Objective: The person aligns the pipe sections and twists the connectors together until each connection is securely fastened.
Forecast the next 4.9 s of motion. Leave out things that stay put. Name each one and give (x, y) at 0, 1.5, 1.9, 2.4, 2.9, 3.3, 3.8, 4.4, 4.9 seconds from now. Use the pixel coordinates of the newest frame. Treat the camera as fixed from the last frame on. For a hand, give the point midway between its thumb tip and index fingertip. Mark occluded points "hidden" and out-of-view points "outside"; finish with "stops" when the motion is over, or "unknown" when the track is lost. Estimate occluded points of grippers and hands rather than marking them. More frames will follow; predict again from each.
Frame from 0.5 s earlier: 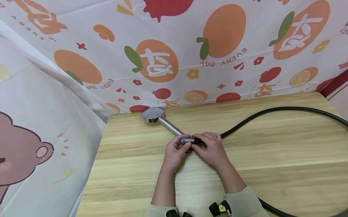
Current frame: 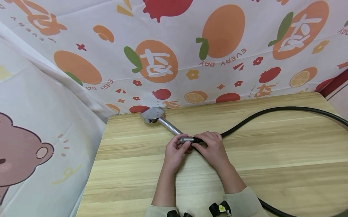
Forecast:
black shower hose with metal connector: (193, 140) (195, 144) (195, 147) (196, 148) (197, 150) stops
left hand: (180, 140) (184, 145) (185, 148) (186, 149) (186, 148) (185, 146) (175, 148) (159, 142) (155, 140)
right hand: (184, 142) (184, 144) (184, 146) (186, 148) (187, 149) (189, 148) (194, 147) (210, 143) (213, 141)

